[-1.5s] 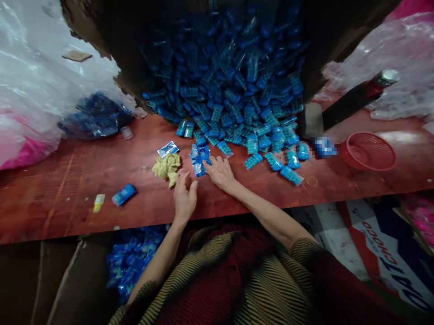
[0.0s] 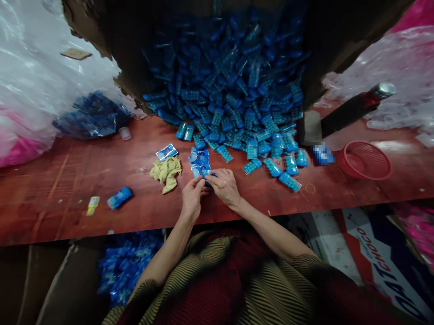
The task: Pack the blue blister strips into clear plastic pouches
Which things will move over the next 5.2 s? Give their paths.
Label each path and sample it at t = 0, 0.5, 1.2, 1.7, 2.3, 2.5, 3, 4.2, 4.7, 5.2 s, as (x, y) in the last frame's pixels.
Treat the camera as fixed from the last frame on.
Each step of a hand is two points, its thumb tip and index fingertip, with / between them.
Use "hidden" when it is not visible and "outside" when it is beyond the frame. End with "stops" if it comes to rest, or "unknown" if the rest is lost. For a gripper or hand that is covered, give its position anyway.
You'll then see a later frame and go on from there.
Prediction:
blue printed plastic pouch: (211, 179) (219, 180) (207, 182) (194, 185) (198, 182) (199, 186) (201, 180) (206, 184) (210, 182) (207, 191)
left hand: (205, 179)/(202, 176) (199, 182)/(199, 179) (201, 179)/(200, 184) (192, 185)/(190, 188) (193, 181)/(191, 186) (198, 184)/(192, 179) (204, 179)/(198, 180) (211, 184)/(207, 184) (215, 186)/(212, 185) (210, 189)/(207, 193)
right hand: (208, 178)/(205, 174) (218, 180)/(219, 169) (206, 171)/(203, 168) (205, 166)/(204, 169) (201, 171)/(199, 174) (211, 164)/(209, 167) (204, 175)/(204, 182) (211, 184)/(212, 189) (215, 180)/(218, 190) (252, 168)/(248, 165)

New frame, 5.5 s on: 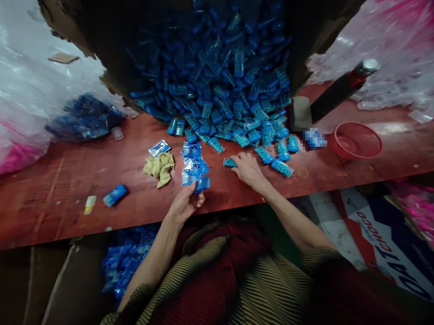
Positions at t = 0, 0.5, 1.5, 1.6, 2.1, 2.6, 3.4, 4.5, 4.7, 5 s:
blue blister strip: (231, 162) (232, 163) (233, 163) (232, 162) (226, 163) (221, 170) (220, 174) (227, 173) (227, 170) (224, 174)
blue printed plastic pouch: (199, 184) (200, 186) (200, 176) (203, 167) (221, 150) (218, 155) (219, 161) (202, 178) stops
left hand: (197, 181)/(198, 188) (196, 182)/(200, 188) (199, 173)/(198, 177) (200, 164)/(199, 166) (214, 146)/(213, 153) (211, 154)/(211, 158) (213, 159)/(213, 165) (198, 171)/(199, 179) (198, 171)/(199, 181) (198, 172)/(198, 177)
right hand: (233, 169)/(231, 160) (208, 186)/(204, 170) (233, 171)/(231, 153) (235, 171)/(228, 157) (228, 169)/(226, 155) (211, 180)/(229, 149) (209, 180)/(218, 164) (231, 170)/(231, 166) (232, 168)/(234, 165) (230, 169)/(231, 167)

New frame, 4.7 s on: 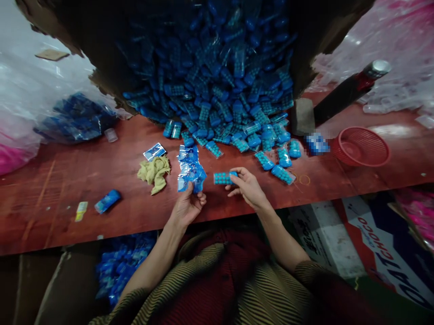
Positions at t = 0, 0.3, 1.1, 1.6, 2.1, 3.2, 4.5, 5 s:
blue blister strip: (225, 178) (221, 184) (218, 189) (213, 187) (208, 189) (209, 196) (215, 193) (214, 191)
blue printed plastic pouch: (197, 185) (199, 185) (198, 186) (204, 186) (205, 188) (208, 193) (214, 192) (211, 191)
left hand: (195, 179)/(196, 189) (194, 180)/(194, 184) (190, 182)/(191, 187) (197, 181)/(195, 183) (199, 181)/(198, 178) (209, 188)/(212, 184) (217, 187)/(222, 187) (216, 190)/(220, 185)
right hand: (230, 176)/(232, 171) (228, 179)/(229, 175) (223, 186)/(226, 182) (213, 195)/(215, 186) (212, 193)/(213, 183) (209, 210)/(218, 169) (221, 198)/(216, 174) (221, 194)/(214, 174)

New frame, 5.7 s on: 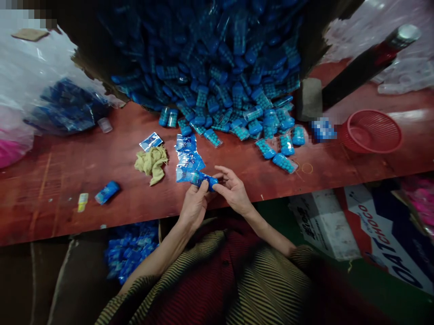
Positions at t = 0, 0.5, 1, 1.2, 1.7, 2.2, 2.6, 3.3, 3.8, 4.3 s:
blue blister strip: (205, 181) (205, 186) (206, 183) (204, 182) (204, 182) (202, 185) (204, 185) (201, 183) (197, 189) (198, 192)
blue printed plastic pouch: (204, 181) (205, 185) (205, 182) (202, 181) (202, 182) (201, 184) (202, 184) (199, 181) (196, 189) (198, 191)
left hand: (209, 179)/(211, 179) (201, 178)/(197, 180) (204, 178)/(203, 180) (202, 176)/(201, 179) (192, 177)/(193, 180) (189, 173)/(191, 182) (203, 182)/(203, 184) (203, 188)/(202, 188) (199, 186)/(197, 185) (197, 190)/(202, 187)
right hand: (213, 185)/(213, 167) (209, 194)/(211, 171) (213, 186)/(214, 167) (215, 182)/(215, 165) (211, 182)/(213, 177) (209, 186)/(211, 178) (208, 187)/(212, 177) (208, 185)/(212, 179) (200, 200)/(197, 188) (201, 206)/(203, 175)

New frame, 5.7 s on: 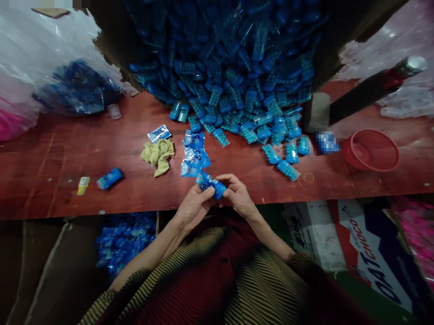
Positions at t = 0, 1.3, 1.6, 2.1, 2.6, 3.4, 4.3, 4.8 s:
blue blister strip: (213, 186) (206, 181) (209, 181) (208, 179) (209, 177) (210, 182) (211, 181) (160, 183)
blue printed plastic pouch: (212, 185) (205, 180) (207, 181) (207, 178) (208, 176) (210, 181) (211, 180) (159, 184)
left hand: (216, 188)/(216, 186) (208, 181)/(203, 177) (197, 174)/(196, 175) (193, 168)/(192, 174) (206, 167)/(204, 170) (207, 175)/(208, 174) (207, 174)/(208, 173) (154, 177)/(157, 180)
right hand: (220, 191)/(216, 180) (216, 187)/(217, 182) (214, 186)/(214, 179) (212, 185)/(212, 176) (212, 185)/(209, 178) (213, 193)/(208, 166) (215, 183)/(212, 167) (202, 182)/(199, 168)

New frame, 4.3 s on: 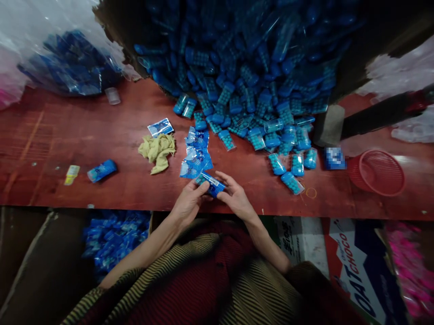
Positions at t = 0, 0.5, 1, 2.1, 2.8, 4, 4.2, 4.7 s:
blue blister strip: (212, 185) (157, 182) (104, 174) stops
blue printed plastic pouch: (211, 184) (155, 182) (104, 174) stops
left hand: (210, 181)/(210, 179) (151, 179)/(154, 180) (180, 172)/(176, 162) (190, 173)/(185, 161) (194, 169)/(192, 165) (190, 171)/(189, 170) (194, 174)/(192, 176) (197, 171)/(194, 166)
right hand: (217, 191)/(215, 172) (202, 187)/(201, 172) (190, 170)/(189, 152) (202, 162)/(208, 159) (199, 171)/(199, 174) (192, 172)/(196, 174) (195, 173)/(198, 176) (197, 170)/(200, 177)

